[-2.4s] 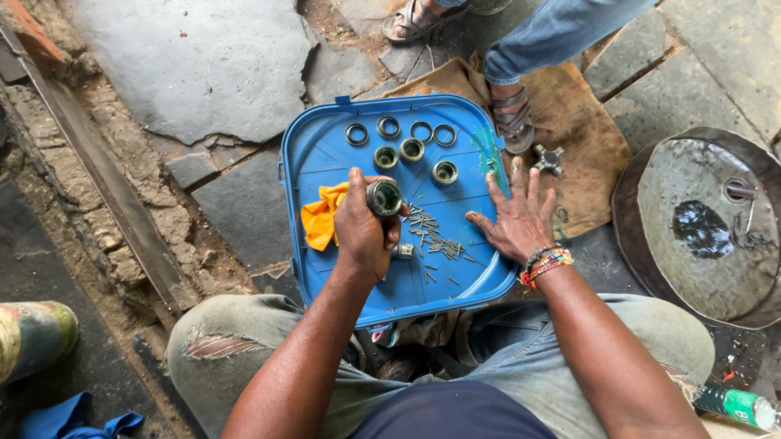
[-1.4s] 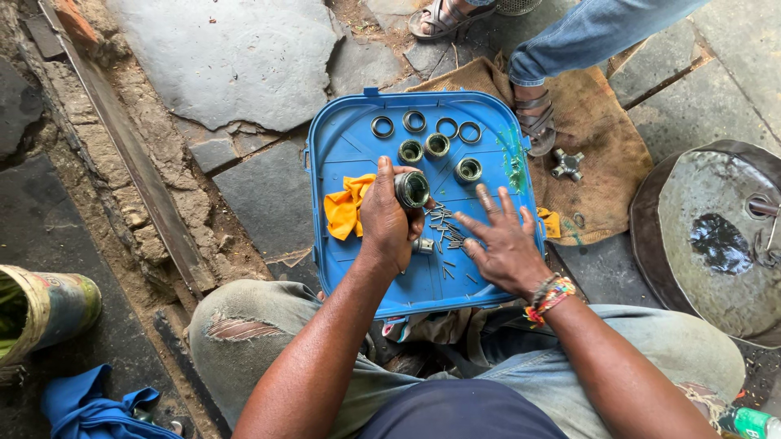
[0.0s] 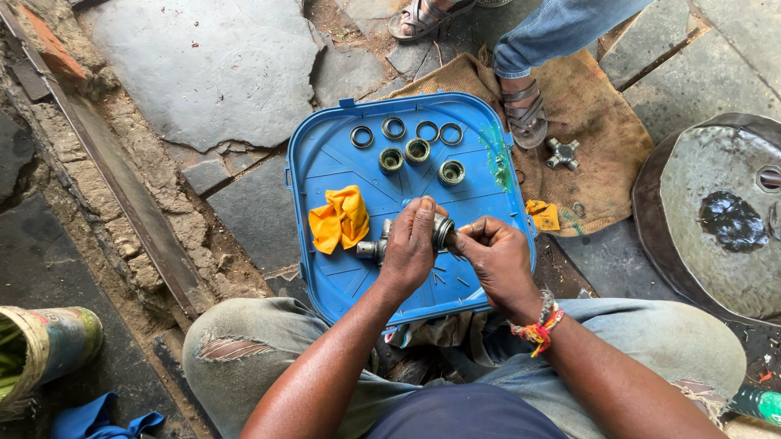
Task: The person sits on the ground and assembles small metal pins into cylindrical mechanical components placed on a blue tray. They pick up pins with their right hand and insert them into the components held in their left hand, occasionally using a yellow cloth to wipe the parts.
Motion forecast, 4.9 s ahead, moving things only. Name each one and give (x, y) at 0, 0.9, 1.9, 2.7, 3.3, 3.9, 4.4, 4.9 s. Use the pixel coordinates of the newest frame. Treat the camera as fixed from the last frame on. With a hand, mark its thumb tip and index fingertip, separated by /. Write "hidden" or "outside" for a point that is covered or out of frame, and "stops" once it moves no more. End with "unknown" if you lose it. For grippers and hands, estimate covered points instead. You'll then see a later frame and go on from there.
cylindrical metal bearing cup: (442, 233) (412, 212) (407, 204) (409, 207) (410, 208) (411, 209) stops
left hand: (427, 200)/(445, 220) (385, 180)/(415, 199) (378, 175)/(410, 193) (380, 177)/(412, 195) (382, 177)/(413, 196) (384, 178)/(415, 198) (386, 180)/(417, 199) (389, 184)/(419, 204)
right hand: (453, 236)/(458, 237) (487, 208)/(488, 186) (460, 262)/(458, 223) (459, 236)/(458, 205) (443, 255)/(447, 215) (447, 250)/(464, 208) (443, 250)/(457, 209) (477, 220)/(470, 205)

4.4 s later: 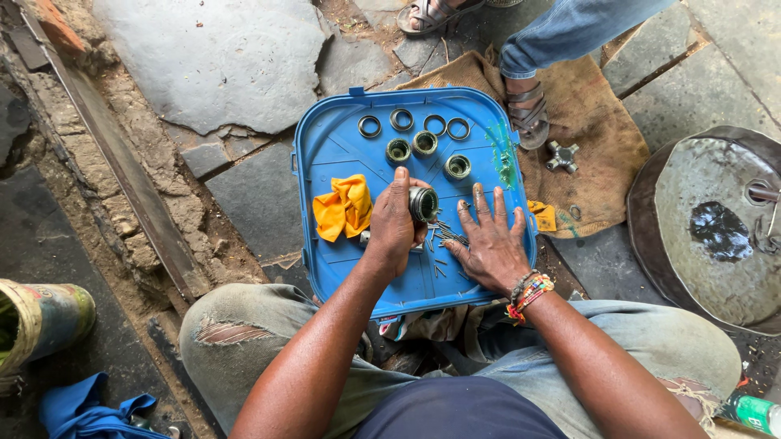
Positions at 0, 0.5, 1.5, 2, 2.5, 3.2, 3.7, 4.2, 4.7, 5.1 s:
cylindrical metal bearing cup: (423, 204) (425, 206) (430, 215) (441, 219) (446, 223) (450, 233) (444, 221) (448, 227) (448, 233) (442, 222)
small steel needle pin: hidden (484, 207) (466, 219) (457, 225) hidden hidden hidden hidden hidden hidden
left hand: (399, 169)/(427, 191) (402, 173)/(429, 196) (412, 177)/(435, 204) (427, 184)/(446, 209) (434, 189)/(452, 212) (441, 194)/(454, 219) (429, 186)/(448, 209) (436, 192)/(450, 214) (439, 197)/(450, 220) (426, 188)/(445, 211)
right hand: (447, 245)/(463, 204) (484, 216)/(478, 201) (476, 225)/(463, 215) (471, 226)/(462, 222) (461, 232)/(462, 231) (453, 235)/(464, 244) (477, 227)/(466, 219) (462, 235)/(466, 231) (453, 233)/(460, 230) (476, 225)/(465, 219)

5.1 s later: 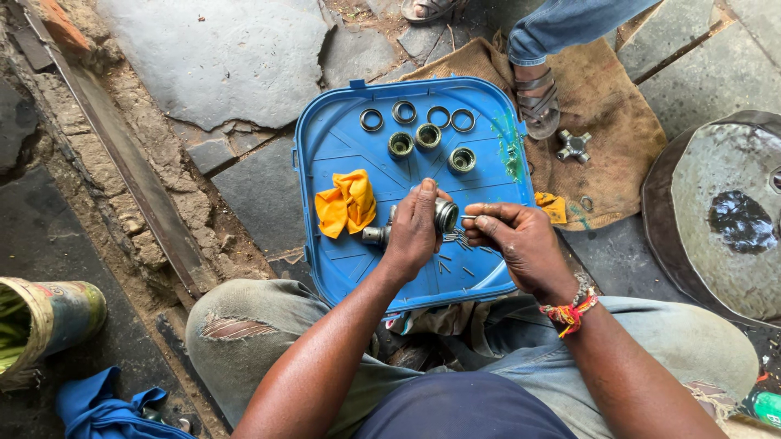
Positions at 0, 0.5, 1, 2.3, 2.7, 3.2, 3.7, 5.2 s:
cylindrical metal bearing cup: (445, 216) (446, 218) (454, 226) (417, 191) (417, 189) (415, 190) (420, 191) (454, 220)
left hand: (428, 181)/(448, 205) (430, 184)/(448, 206) (441, 192)/(455, 214) (388, 158)/(420, 180) (387, 156)/(421, 179) (384, 157)/(418, 176) (389, 158)/(421, 179) (447, 191)/(456, 205)
right hand: (481, 219)/(470, 212) (468, 228)/(458, 222) (461, 231)/(467, 234) (487, 194)/(508, 160) (500, 204)/(494, 180) (452, 249)/(443, 215) (474, 224)/(466, 204) (463, 223)/(467, 230)

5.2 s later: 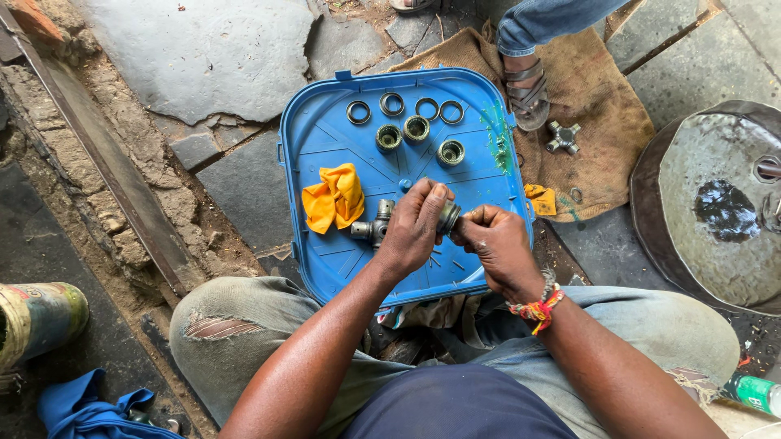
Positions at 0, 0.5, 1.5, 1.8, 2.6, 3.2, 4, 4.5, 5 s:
cylindrical metal bearing cup: (448, 217) (439, 208) (444, 227) (443, 229) (437, 209) (419, 195) (410, 192) (418, 203) (427, 214)
left hand: (441, 188)/(450, 202) (424, 175)/(442, 191) (439, 191)/(447, 212) (437, 191)/(446, 215) (417, 169)/(442, 196) (398, 160)/(423, 184) (387, 157)/(414, 178) (399, 168)/(422, 190) (413, 179)/(431, 203)
right hand: (457, 220)/(461, 227) (469, 215)/(464, 212) (447, 225)/(452, 225) (445, 231)/(453, 228) (525, 184)/(535, 152) (477, 198)/(501, 158) (450, 237)/(448, 203) (472, 209)/(466, 202) (456, 224)/(452, 216)

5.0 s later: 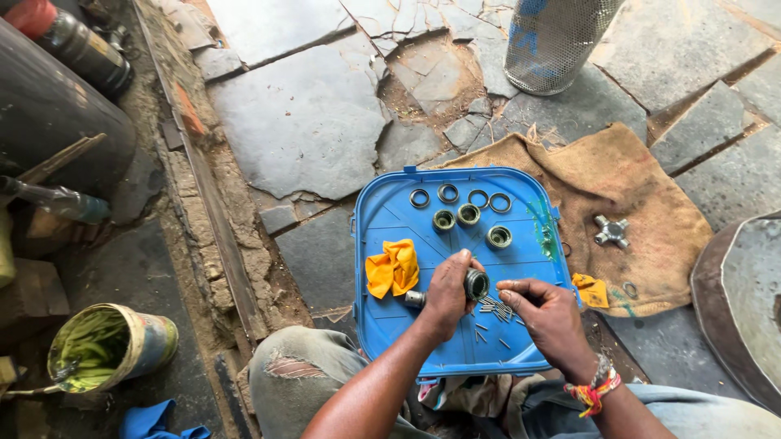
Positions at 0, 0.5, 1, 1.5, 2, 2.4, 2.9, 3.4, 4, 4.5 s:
right hand: (504, 296)/(500, 288) (491, 306)/(488, 296) (487, 314)/(483, 304) (478, 315)/(474, 305) (480, 321)/(476, 297) (480, 320)/(470, 300) (481, 320)/(471, 296) (481, 321)/(472, 302) (480, 319)/(470, 292) (485, 318)/(472, 287)

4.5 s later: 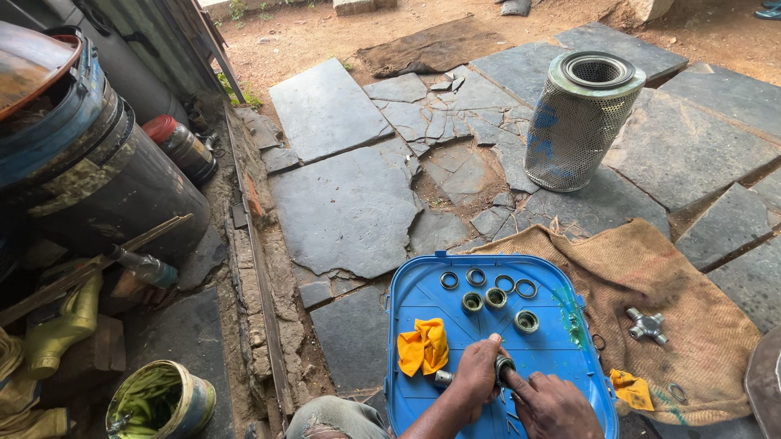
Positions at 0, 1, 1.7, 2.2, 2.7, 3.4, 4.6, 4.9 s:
cylindrical metal bearing cup: (503, 370) (504, 365) (523, 361) (526, 345) (524, 344) (490, 332) stops
left hand: (494, 336)/(506, 361) (496, 333)/(505, 355) (521, 336)/(522, 343) (529, 342)/(534, 336) (528, 340)/(534, 334) (469, 305)/(496, 325) (464, 302)/(491, 320) (465, 302)/(491, 320)
right hand: (519, 402)/(504, 366) (507, 406)/(502, 374) (556, 370)/(524, 364) (563, 365)/(528, 351) (583, 359)/(537, 352) (558, 351)/(580, 319) (514, 381)/(514, 345) (525, 368)/(523, 342)

